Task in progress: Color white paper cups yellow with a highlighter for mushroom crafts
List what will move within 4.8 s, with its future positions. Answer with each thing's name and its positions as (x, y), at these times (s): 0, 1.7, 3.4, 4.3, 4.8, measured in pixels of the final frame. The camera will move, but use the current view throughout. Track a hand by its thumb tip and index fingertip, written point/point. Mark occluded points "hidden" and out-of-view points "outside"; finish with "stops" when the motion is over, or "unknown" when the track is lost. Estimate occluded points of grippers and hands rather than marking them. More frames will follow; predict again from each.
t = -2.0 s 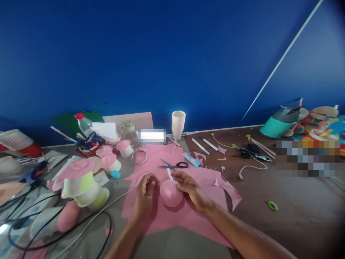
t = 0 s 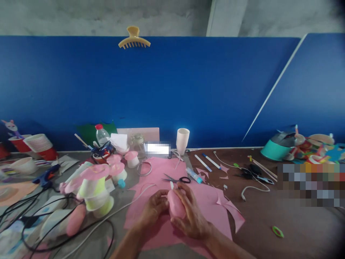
pink paper mushroom cap: (176, 204) (140, 173) (148, 164) (145, 168) (146, 168)
left hand: (171, 201)/(171, 196) (146, 182)/(140, 175) (144, 164)/(142, 164) (141, 171)/(142, 170) (145, 174)/(144, 167)
right hand: (173, 218)/(176, 190) (174, 206)/(173, 208) (181, 197)/(176, 190) stops

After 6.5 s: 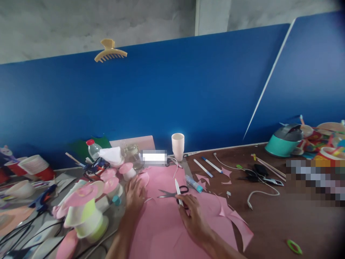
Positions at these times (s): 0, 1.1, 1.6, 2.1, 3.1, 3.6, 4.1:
yellow highlighter with white barrel: hidden (186, 183) (190, 191) (172, 187) (170, 192) (178, 182) (186, 190)
black-handled scissors: (175, 193) (175, 192) (184, 169) (216, 190) (211, 192) stops
white paper cup: (178, 141) (178, 141) (178, 141) (178, 141) (179, 138) (163, 155) (165, 191)
left hand: (144, 185)/(145, 180) (166, 191)/(169, 192) (171, 167)/(177, 166) (206, 177)/(210, 180) (177, 137)/(178, 139) (159, 154)/(157, 152) (158, 189)/(160, 182)

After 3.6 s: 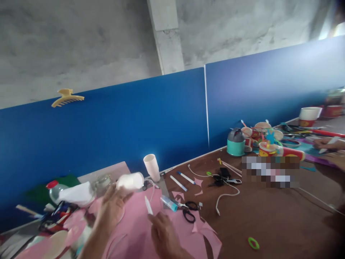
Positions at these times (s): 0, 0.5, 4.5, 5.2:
yellow highlighter with white barrel: (149, 207) (158, 215) (150, 222) (151, 224)
white paper cup: (131, 182) (140, 222) (134, 233) (135, 234)
left hand: (123, 183)/(125, 180) (131, 222)/(134, 212) (129, 225)/(140, 223) (131, 227)/(140, 228)
right hand: (156, 226)/(147, 217) (155, 230)/(154, 219) (143, 217)/(140, 221) (142, 219)/(140, 223)

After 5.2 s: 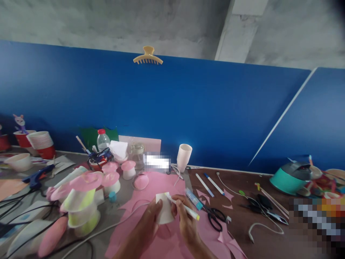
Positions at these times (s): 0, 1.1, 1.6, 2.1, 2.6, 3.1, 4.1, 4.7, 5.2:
left hand: (163, 199)/(170, 205) (161, 197)/(169, 201) (160, 197)/(168, 207) (160, 197)/(169, 205) (161, 198)/(172, 206) (162, 198)/(171, 205) (159, 195)/(170, 195) (166, 204)/(173, 197) (167, 204)/(172, 200)
right hand: (179, 199)/(171, 201) (181, 196)/(175, 199) (180, 202)/(172, 203) (182, 199)/(174, 202) (181, 201)/(173, 202) (184, 197)/(176, 201) (183, 200)/(175, 194) (182, 201)/(172, 197) (178, 201)/(170, 200)

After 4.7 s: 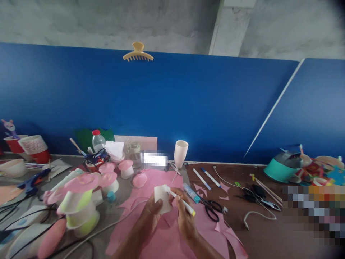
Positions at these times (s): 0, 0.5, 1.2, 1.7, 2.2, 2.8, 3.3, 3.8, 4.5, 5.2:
yellow highlighter with white barrel: (182, 202) (180, 203) (183, 203) (183, 200) (182, 205) (183, 204) (184, 203) (183, 201) (180, 211) (179, 212)
left hand: (164, 200)/(170, 192) (164, 200)/(170, 195) (165, 201)/(170, 192) (163, 198)/(169, 192) (162, 198)/(169, 190) (163, 199)/(170, 192) (162, 198)/(170, 192) (161, 195)/(170, 188) (169, 202)/(169, 192) (170, 202)/(167, 195)
right hand: (179, 196)/(169, 193) (175, 196)/(167, 195) (177, 195)/(170, 196) (180, 192)/(173, 193) (176, 197)/(168, 198) (178, 196)/(170, 196) (179, 195)/(172, 197) (180, 194)/(173, 191) (171, 203)/(165, 202) (169, 203)/(163, 201)

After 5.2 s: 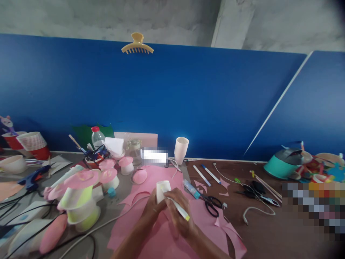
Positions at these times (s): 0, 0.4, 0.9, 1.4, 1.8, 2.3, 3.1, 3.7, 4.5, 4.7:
yellow highlighter with white barrel: (179, 208) (179, 208) (181, 204) stops
right hand: (169, 199)/(163, 197) (169, 200)/(163, 198) (173, 195)/(167, 195) (173, 197)/(166, 195) (175, 195)/(169, 196) (178, 193)/(171, 193) (177, 193)/(171, 193) (176, 194)/(170, 194) (174, 196)/(168, 199) (176, 195)/(170, 195)

